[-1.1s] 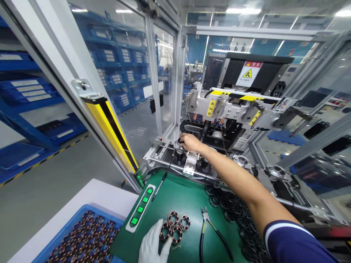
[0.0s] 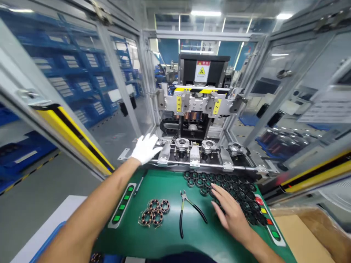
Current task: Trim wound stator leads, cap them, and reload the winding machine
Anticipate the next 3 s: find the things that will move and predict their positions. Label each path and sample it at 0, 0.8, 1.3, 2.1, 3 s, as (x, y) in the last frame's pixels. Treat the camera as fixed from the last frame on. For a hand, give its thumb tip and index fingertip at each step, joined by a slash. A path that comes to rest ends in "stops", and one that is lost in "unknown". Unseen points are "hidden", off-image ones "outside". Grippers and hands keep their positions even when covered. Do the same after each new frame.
black plastic ring cap: hidden (218, 208) (182, 137) (182, 140) (182, 140)
right hand: (215, 202)/(210, 188) (219, 211)/(214, 209) (183, 140)/(181, 140) (185, 144)/(181, 141) (220, 203)/(219, 199)

